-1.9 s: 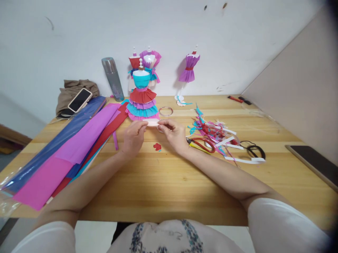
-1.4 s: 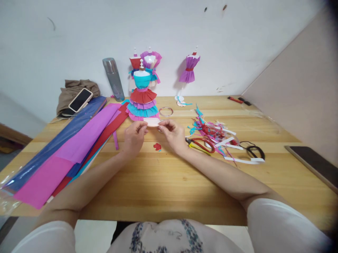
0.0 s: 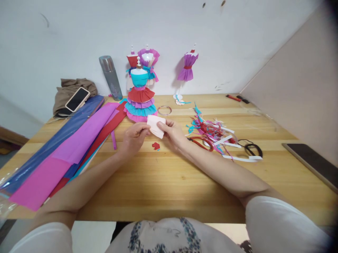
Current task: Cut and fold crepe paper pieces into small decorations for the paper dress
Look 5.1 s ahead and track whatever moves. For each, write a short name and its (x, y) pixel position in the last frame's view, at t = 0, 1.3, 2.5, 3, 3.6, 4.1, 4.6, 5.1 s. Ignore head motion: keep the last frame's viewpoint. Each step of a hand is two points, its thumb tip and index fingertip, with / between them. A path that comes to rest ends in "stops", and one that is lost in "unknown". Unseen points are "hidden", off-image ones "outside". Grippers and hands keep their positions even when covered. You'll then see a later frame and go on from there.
pale pink crepe paper piece: (156, 126) (151, 120) stops

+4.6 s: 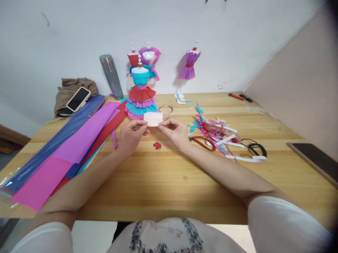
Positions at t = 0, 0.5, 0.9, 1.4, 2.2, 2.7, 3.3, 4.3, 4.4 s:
right hand: (156, 126)/(160, 127) (157, 127)/(158, 125) (157, 126)/(155, 123) (158, 125)/(155, 125) (156, 127)/(159, 127) (157, 127)/(158, 126) (157, 126)/(155, 123) stops

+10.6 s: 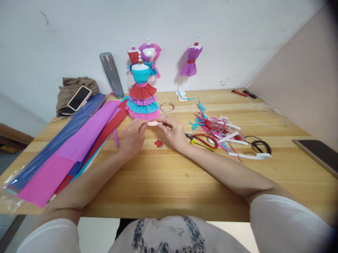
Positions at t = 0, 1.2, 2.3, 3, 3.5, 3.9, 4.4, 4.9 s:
pale pink crepe paper piece: (153, 124) (153, 127) (152, 132) (154, 132) (156, 133) (156, 132) (154, 132) (153, 129)
left hand: (145, 124)/(148, 125) (148, 128)/(151, 122) (148, 133)/(149, 135) (151, 132)/(151, 134) (152, 132)/(151, 137) (152, 132)/(150, 137) (153, 132)/(151, 135) (152, 130)/(150, 133)
right hand: (158, 125)/(154, 123) (158, 127)/(159, 130) (158, 132)/(158, 133) (156, 132)/(156, 134) (155, 133)/(156, 136) (156, 133)/(157, 135) (155, 133)/(157, 135) (155, 129)/(158, 132)

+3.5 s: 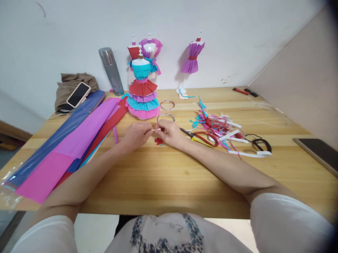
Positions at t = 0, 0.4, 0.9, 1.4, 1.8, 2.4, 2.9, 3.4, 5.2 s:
left hand: (151, 130)/(151, 135) (152, 130)/(150, 134) (153, 129)/(151, 133) (152, 127)/(149, 130) (152, 126)/(149, 125) (154, 128)/(151, 129) (152, 126)/(151, 126) (152, 125)/(150, 126) (153, 128)/(152, 130)
right hand: (154, 130)/(156, 133) (155, 130)/(157, 133) (155, 131)/(157, 132) (155, 127)/(158, 129) (155, 126)/(157, 129) (154, 129)/(156, 132) (155, 127)/(156, 130) (156, 126)/(157, 129) (161, 120)/(157, 120)

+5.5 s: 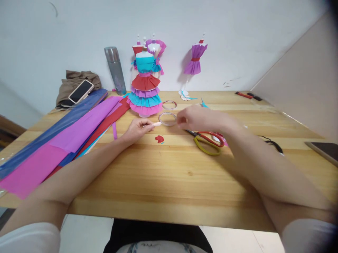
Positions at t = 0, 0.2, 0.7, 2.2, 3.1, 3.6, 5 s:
pale pink crepe paper piece: (155, 124) (154, 122) (156, 121) (165, 127) (164, 127) stops
scissors with yellow and red handles: (203, 139) (202, 138) (190, 125) (179, 143) (179, 142) (180, 143) (194, 146)
left hand: (157, 125)/(154, 129) (156, 123)/(153, 128) (157, 123)/(155, 128) (166, 129)/(166, 132) (166, 129)/(165, 133) (166, 129)/(165, 132) (162, 127)/(164, 129)

